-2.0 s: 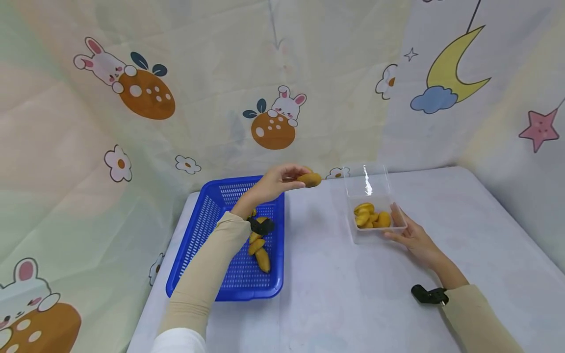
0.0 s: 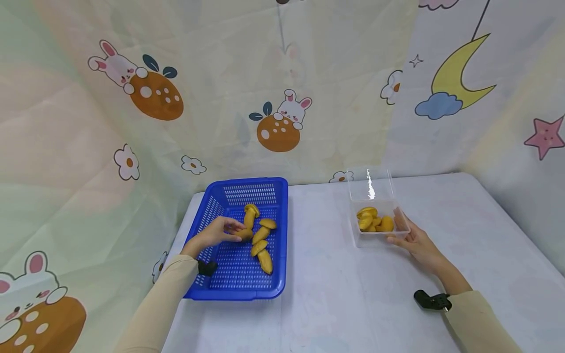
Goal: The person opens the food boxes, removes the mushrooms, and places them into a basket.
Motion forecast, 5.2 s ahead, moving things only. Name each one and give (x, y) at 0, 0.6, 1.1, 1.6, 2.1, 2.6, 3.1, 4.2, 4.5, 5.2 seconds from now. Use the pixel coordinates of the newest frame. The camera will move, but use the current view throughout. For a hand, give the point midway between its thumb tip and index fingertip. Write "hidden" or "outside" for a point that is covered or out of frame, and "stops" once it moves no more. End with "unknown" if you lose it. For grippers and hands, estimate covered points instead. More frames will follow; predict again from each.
yellow mushroom with ridged cap: (365, 218) (365, 218) (365, 218) (365, 218) (365, 218) (365, 218) (371, 215) (373, 215) (376, 217) (374, 209)
left hand: (243, 235) (248, 220) (286, 200) (334, 197) (369, 211) (376, 215) (380, 219) (376, 220) (379, 218) (372, 205)

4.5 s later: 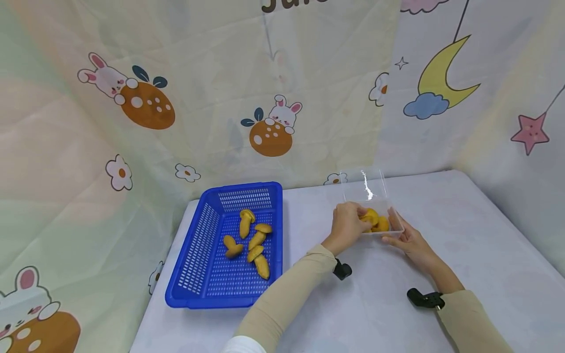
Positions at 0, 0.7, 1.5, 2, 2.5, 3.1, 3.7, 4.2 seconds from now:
yellow mushroom with ridged cap: (369, 218) (366, 209) (294, 186) (263, 195) (260, 208) (262, 214) stops
left hand: (372, 219) (364, 205) (289, 183) (258, 193) (256, 208) (257, 214) (281, 187) (339, 196)

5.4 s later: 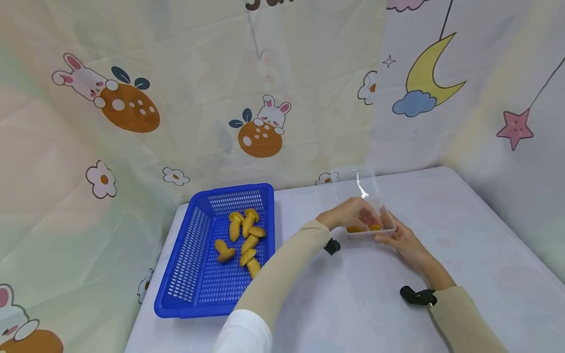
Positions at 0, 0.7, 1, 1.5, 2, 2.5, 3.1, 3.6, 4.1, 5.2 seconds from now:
brown-capped yellow mushroom: (375, 226) (372, 224) (370, 224) (378, 224) (377, 210) (357, 198) (305, 183) (256, 189) (231, 206) (222, 227)
left hand: (378, 228) (379, 234) (378, 234) (380, 226) (378, 209) (358, 197) (306, 182) (257, 190) (230, 208) (222, 228)

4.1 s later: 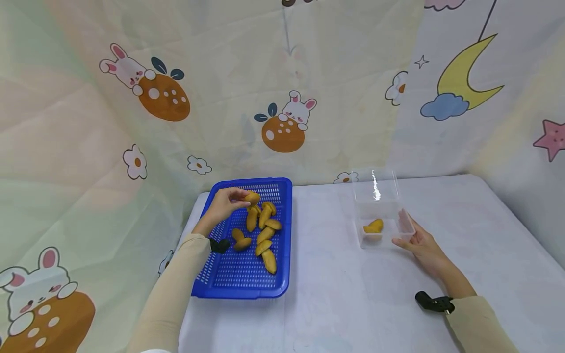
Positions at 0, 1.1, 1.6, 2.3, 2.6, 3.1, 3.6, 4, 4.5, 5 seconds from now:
brown-capped yellow mushroom: (252, 198) (241, 217) stops
left hand: (250, 199) (241, 219) (253, 200) (314, 189) (338, 198) (371, 212) (382, 225) (380, 231) stops

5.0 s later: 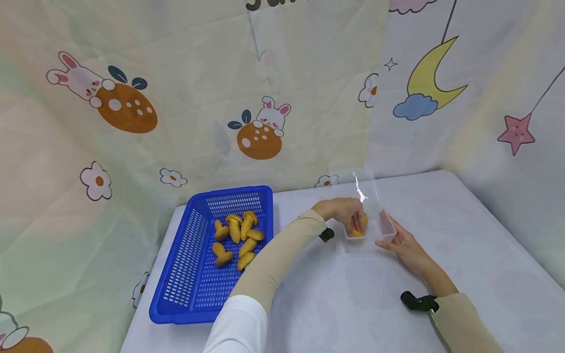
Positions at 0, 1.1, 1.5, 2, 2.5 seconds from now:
wide-capped yellow mushroom: (360, 226) (343, 205) (301, 196) (260, 208) (239, 226)
left hand: (361, 236) (344, 210) (302, 201) (260, 212) (241, 230)

